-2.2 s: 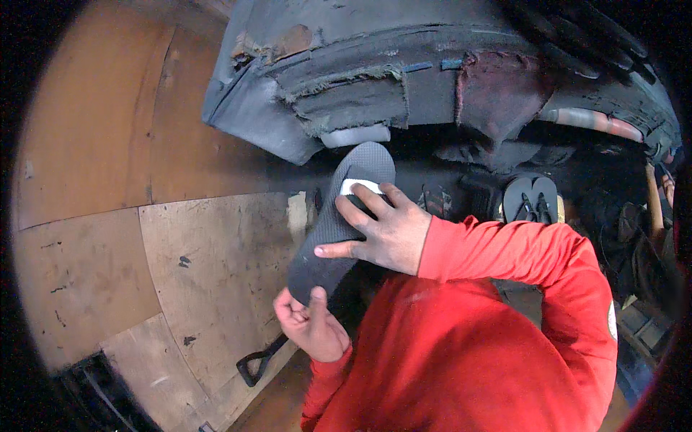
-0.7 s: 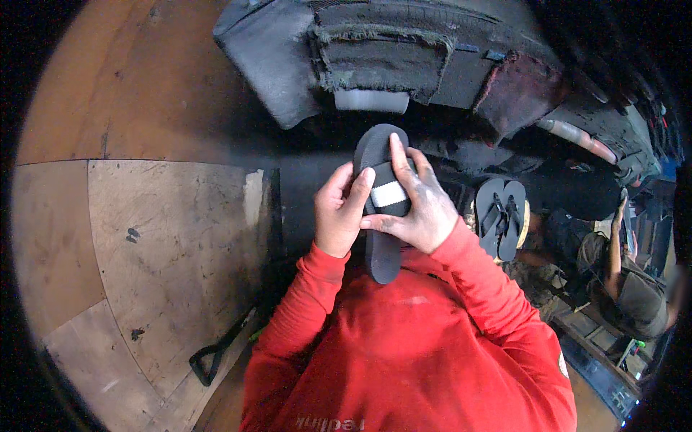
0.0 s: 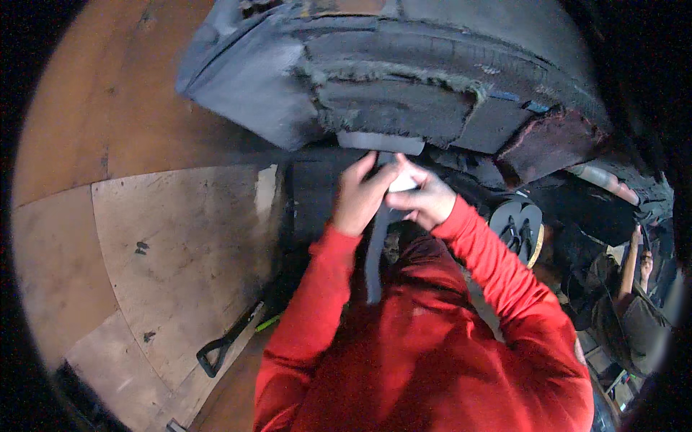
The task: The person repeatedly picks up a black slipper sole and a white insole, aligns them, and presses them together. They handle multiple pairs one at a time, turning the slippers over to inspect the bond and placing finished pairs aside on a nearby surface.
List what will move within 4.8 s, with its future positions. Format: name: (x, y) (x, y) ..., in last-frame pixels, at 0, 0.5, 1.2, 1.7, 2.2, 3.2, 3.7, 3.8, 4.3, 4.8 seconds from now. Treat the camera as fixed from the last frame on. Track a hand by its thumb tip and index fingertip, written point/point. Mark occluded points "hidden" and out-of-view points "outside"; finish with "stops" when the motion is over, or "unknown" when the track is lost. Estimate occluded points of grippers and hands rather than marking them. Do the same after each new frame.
black slipper with white-striped strap: (381, 221) (369, 194) (380, 215) (383, 209) (374, 192) (377, 192) (365, 223) (373, 212) (384, 184) (364, 186)
left hand: (391, 170)/(390, 160) (378, 196)/(355, 162) (388, 173)/(384, 160) (387, 206)/(379, 161) (382, 192)/(361, 159) (383, 198)/(368, 164) (379, 185)/(371, 166) (387, 171)/(381, 165) (387, 208)/(381, 159) (373, 179)/(361, 157)
right hand: (385, 201)/(379, 163) (362, 227)/(360, 185) (384, 207)/(375, 169) (389, 236)/(385, 155) (370, 231)/(362, 190) (389, 221)/(369, 180) (376, 225)/(364, 179) (383, 207)/(374, 174) (401, 221)/(380, 172) (365, 228)/(360, 193)

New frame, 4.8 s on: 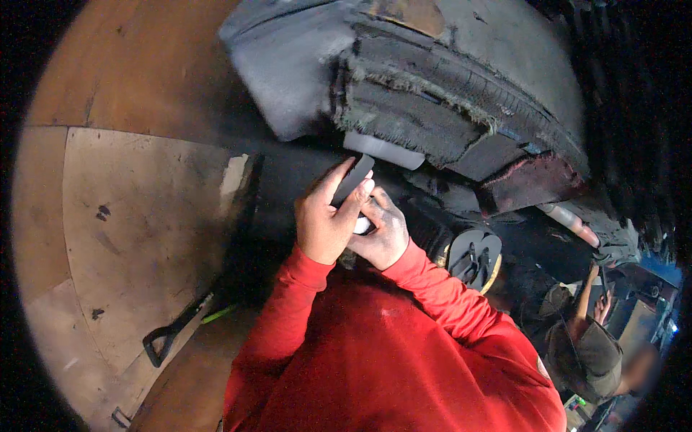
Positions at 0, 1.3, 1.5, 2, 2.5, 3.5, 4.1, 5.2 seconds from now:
black slipper with white-striped strap: (354, 189) (375, 185) (342, 208) (461, 143) (533, 78) (557, 97) stops
black slipper with white-striped strap: hidden hidden hidden hidden hidden (424, 316) (388, 185) (383, 180)
left hand: (363, 184)/(354, 161) (321, 215)/(321, 186) (268, 267)/(265, 215) (434, 235)/(400, 154) (525, 147)/(474, 65) (361, 236)/(371, 217) (374, 168)/(364, 158) (378, 171)/(365, 164)
right hand: (342, 231)/(345, 196) (351, 232)/(325, 214) (316, 268)/(279, 252) (498, 204)/(591, 147) unknown

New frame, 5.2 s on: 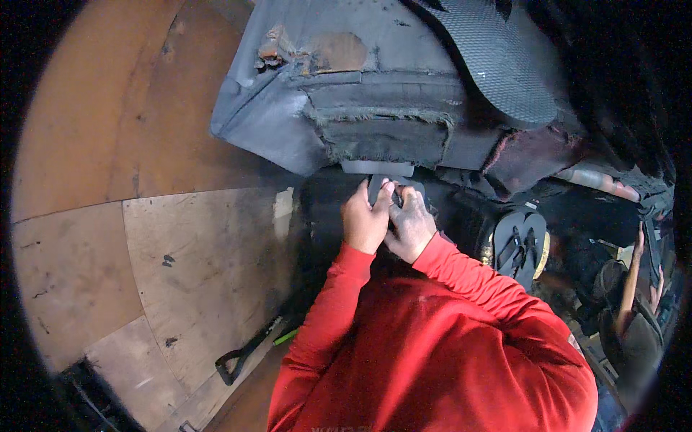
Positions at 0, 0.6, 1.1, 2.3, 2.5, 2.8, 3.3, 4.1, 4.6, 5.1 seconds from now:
black slipper with white-striped strap: (389, 192) (360, 228) (397, 196) (362, 266) (362, 248) (378, 203) (377, 204) (371, 247) (374, 249) (382, 237)
left hand: (391, 183)/(381, 179) (364, 243)/(339, 219) (393, 191)/(384, 180) (357, 310)/(327, 276) (365, 280)/(335, 243) (379, 204)/(362, 183) (362, 211)/(351, 193) (359, 285)/(341, 254) (380, 238)/(367, 205) (392, 197)/(392, 181)
right hand: (386, 227)/(383, 196) (391, 208)/(379, 187) (403, 189)/(390, 186) (369, 247)/(380, 179) (367, 219)/(367, 176) (388, 185)/(381, 175) (387, 184)/(385, 176) (385, 223)/(392, 176) (378, 253)/(388, 179) (389, 218)/(379, 182)

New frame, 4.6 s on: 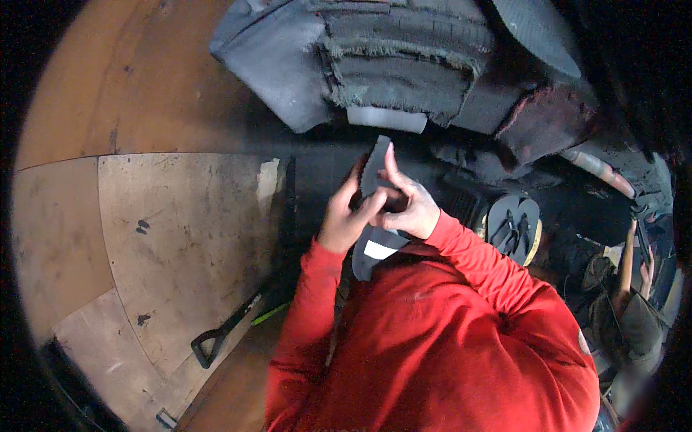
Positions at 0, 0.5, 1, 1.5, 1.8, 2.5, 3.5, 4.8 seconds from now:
black slipper with white-striped strap: (376, 211) (383, 203) (381, 165) (382, 162) (371, 176) (385, 203) (372, 170) (386, 158)
left hand: (379, 204)/(365, 169) (392, 162)/(391, 147) (388, 164)/(372, 143) (395, 152)/(384, 144) (381, 166)/(372, 143) (390, 170)/(393, 147) (379, 152)/(367, 145) (389, 157)/(375, 144)
right hand: (375, 221)/(389, 142) (389, 182)/(378, 147) (379, 189)/(380, 157) (387, 193)/(383, 156) (368, 216)/(360, 174) (387, 187)/(390, 144) (374, 215)/(367, 178) (396, 186)/(379, 160)

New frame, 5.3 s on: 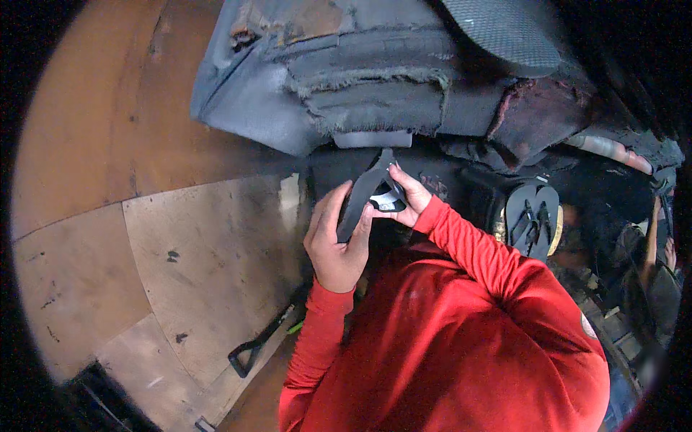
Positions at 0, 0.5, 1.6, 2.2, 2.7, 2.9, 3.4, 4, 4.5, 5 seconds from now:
black slipper with white-striped strap: (370, 194) (387, 178) (362, 210) (378, 178) (377, 215) (381, 222) (374, 215) (389, 212) (366, 226) (393, 212)
left hand: (364, 206)/(346, 183) (389, 167)/(381, 161) (342, 253)/(325, 228) (384, 182)/(368, 162) (361, 276)/(346, 249) (381, 285)/(359, 246) (390, 191)/(376, 158) (394, 220)/(373, 169) (378, 206)/(359, 163) (394, 224)/(387, 179)
right hand: (395, 163)/(381, 161) (409, 163)/(395, 171) (388, 178)/(392, 153) (397, 147)/(381, 152) (390, 192)/(403, 153) (387, 232)/(403, 146) (380, 175)/(371, 164) (386, 192)/(379, 167) (376, 174)/(360, 172) (389, 190)/(392, 156)

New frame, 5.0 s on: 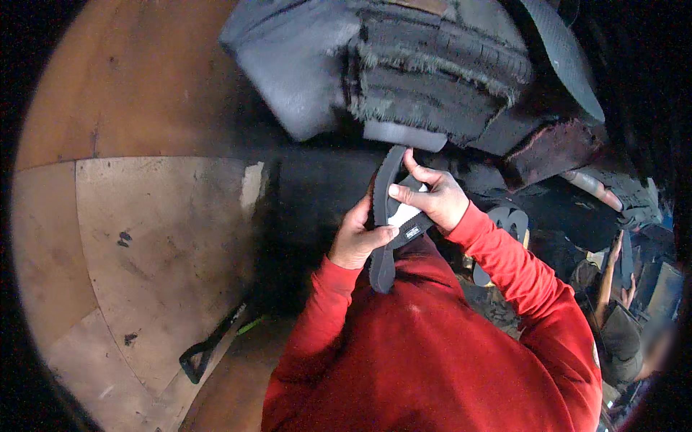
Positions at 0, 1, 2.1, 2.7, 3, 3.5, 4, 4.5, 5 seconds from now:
black slipper with white-striped strap: (391, 216) (376, 188) (397, 186) (380, 201) (376, 221) (393, 186) (377, 186) (412, 175) (374, 187)
left hand: (394, 229)/(388, 181) (383, 178)/(371, 162) (403, 186)/(389, 159) (395, 200)/(376, 158) (399, 182)/(390, 156) (396, 214)/(377, 168) (384, 176)/(373, 160) (396, 179)/(392, 167) (385, 175)/(374, 161)
right hand: (393, 193)/(393, 158) (361, 243)/(366, 183) (395, 224)/(400, 162) (374, 240)/(388, 152) (380, 219)/(373, 167) (388, 214)/(386, 177) (364, 242)/(372, 179) (404, 216)/(395, 172) (358, 242)/(368, 194)

